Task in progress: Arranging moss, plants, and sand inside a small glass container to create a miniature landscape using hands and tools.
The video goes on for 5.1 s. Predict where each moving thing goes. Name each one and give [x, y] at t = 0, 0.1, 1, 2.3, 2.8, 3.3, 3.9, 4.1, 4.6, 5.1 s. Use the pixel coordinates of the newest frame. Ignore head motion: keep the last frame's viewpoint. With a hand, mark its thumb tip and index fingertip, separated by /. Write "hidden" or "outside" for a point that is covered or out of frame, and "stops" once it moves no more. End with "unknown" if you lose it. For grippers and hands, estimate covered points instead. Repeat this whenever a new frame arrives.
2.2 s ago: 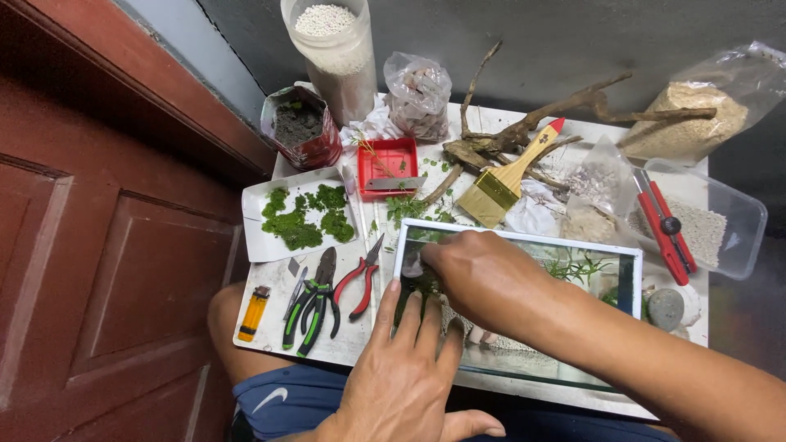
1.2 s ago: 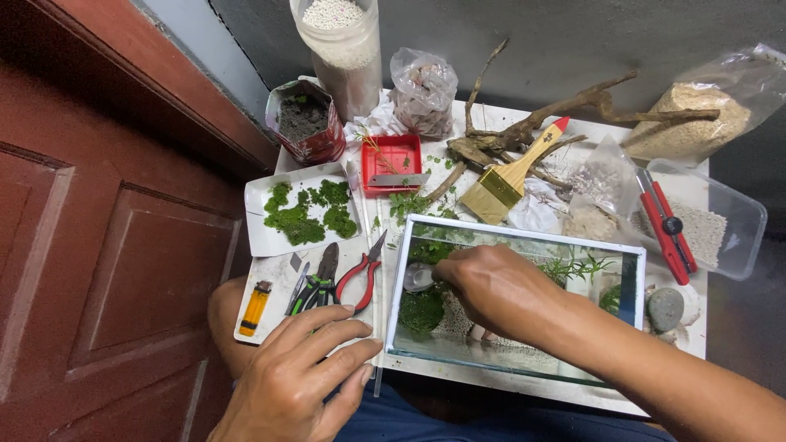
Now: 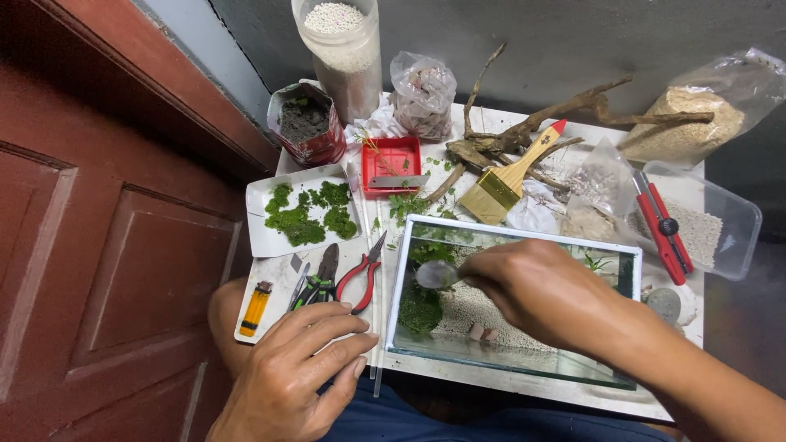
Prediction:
metal spoon: [438, 275] [452, 268] [442, 290] [453, 281] [513, 290] [508, 299] [510, 305] [507, 300] [482, 286] [463, 293]
left hand: [360, 354]/[374, 339] [358, 353]/[374, 339] [428, 295]/[462, 270] [365, 323]/[405, 309] [438, 271]/[437, 208] [435, 261]/[442, 213] [447, 273]/[455, 220] [460, 277]/[465, 214] [459, 270]/[458, 207] [461, 272]/[459, 211]
right hand: [468, 282]/[455, 282] [483, 281]/[477, 278] [463, 289]/[477, 306] [477, 291]/[468, 288] [548, 318]/[542, 299] [532, 311]/[541, 314] [532, 309]/[547, 318] [530, 311]/[537, 307] [501, 286]/[525, 301] [480, 302]/[480, 298]

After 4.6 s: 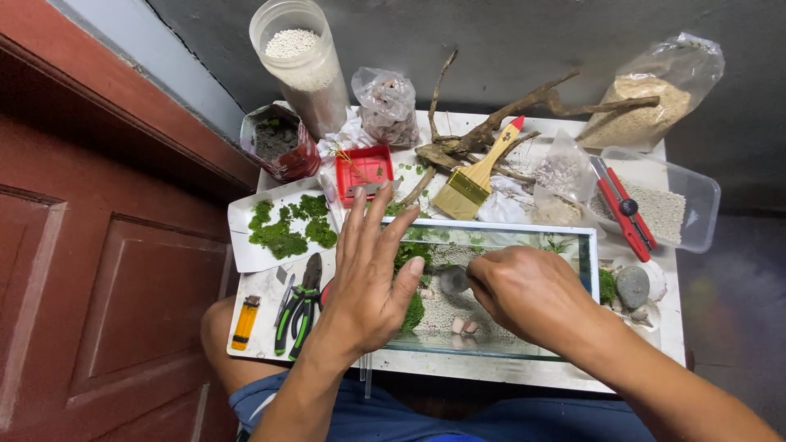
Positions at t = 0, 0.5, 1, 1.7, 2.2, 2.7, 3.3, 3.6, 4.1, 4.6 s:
metal spoon: [456, 280] [436, 288] [455, 259] [450, 252] [444, 256] [480, 277] [633, 208] [602, 203] [327, 119] [278, 93]
left hand: [418, 264]/[416, 206] [421, 265]/[418, 210] [420, 264]/[419, 210] [421, 264]/[418, 210] [422, 264]/[419, 210] [420, 264]/[419, 212] [422, 266]/[419, 209] [423, 265]/[417, 211] [306, 97]/[317, 111] [256, 100]/[249, 109]
right hand: [473, 279]/[496, 291] [452, 295]/[454, 292] [475, 273]/[474, 271] [474, 266]/[472, 257] [472, 267]/[467, 260] [521, 290]/[514, 279] [681, 244]/[680, 232] [651, 238]/[650, 222] [359, 129]/[353, 119] [314, 81]/[316, 101]

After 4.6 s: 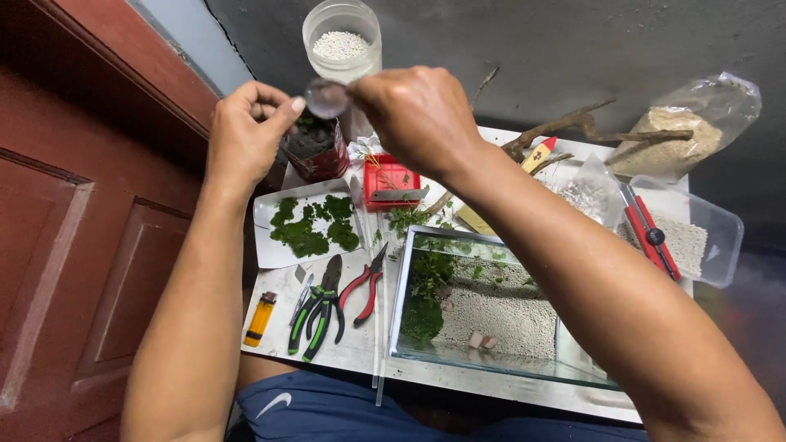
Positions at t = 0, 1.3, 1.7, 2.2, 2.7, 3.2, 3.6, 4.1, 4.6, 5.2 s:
metal spoon: [329, 98] [676, 246] [682, 241] stops
left hand: [301, 102]/[292, 110] [319, 185]/[316, 166] [420, 242]/[418, 219] [479, 263]/[481, 227] [486, 266]/[486, 224] stops
right hand: [365, 89]/[363, 109] [686, 268]/[690, 264] [732, 261]/[740, 250] [481, 307]/[483, 314] [480, 300]/[487, 310] [489, 281]/[492, 295] [489, 286]/[493, 285] [491, 292]/[495, 298] [488, 289]/[492, 296] [486, 288]/[488, 284]

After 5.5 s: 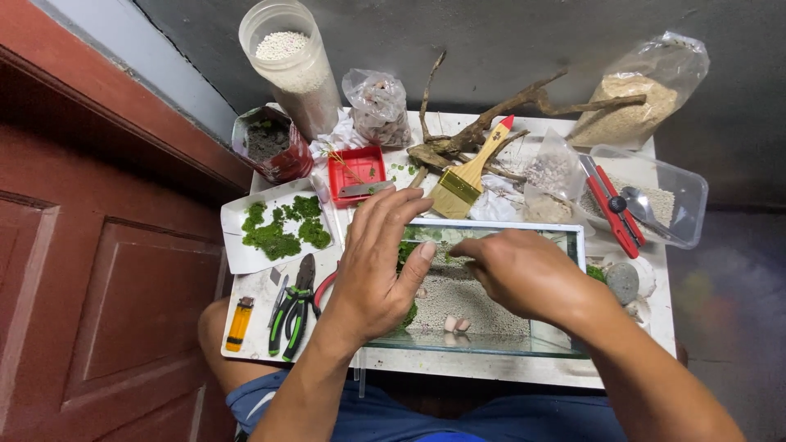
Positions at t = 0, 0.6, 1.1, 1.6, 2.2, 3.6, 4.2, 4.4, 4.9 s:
left hand: [431, 246]/[431, 201] [380, 232]/[403, 204] [309, 277]/[304, 253] [436, 273]/[427, 228] [436, 276]/[425, 223] stops
right hand: [476, 264]/[464, 263] [467, 292]/[457, 285] [478, 286]/[455, 272] [478, 285]/[447, 273] [474, 304]/[463, 309] [473, 287]/[465, 280] [453, 296]/[451, 282] [450, 282]/[457, 282] [440, 272]/[450, 276]

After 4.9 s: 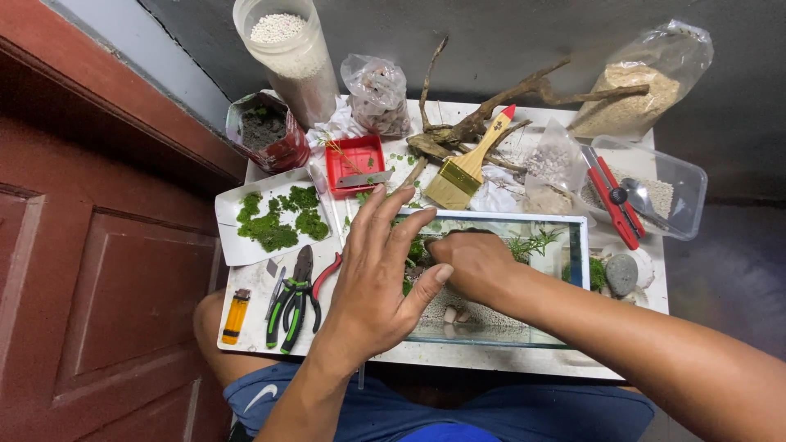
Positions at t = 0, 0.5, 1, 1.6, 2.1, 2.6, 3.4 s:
left hand: [447, 269]/[433, 212] [447, 270]/[431, 212] [443, 271]/[429, 213] [443, 270]/[428, 214] [437, 265]/[424, 209] [441, 265]/[426, 207] [437, 282]/[441, 247]
right hand: [440, 264]/[450, 267] [434, 267]/[452, 271] [494, 289]/[498, 291] [480, 298]/[474, 278] [450, 267]/[434, 270] [443, 272]/[446, 276] [459, 276]/[460, 284]

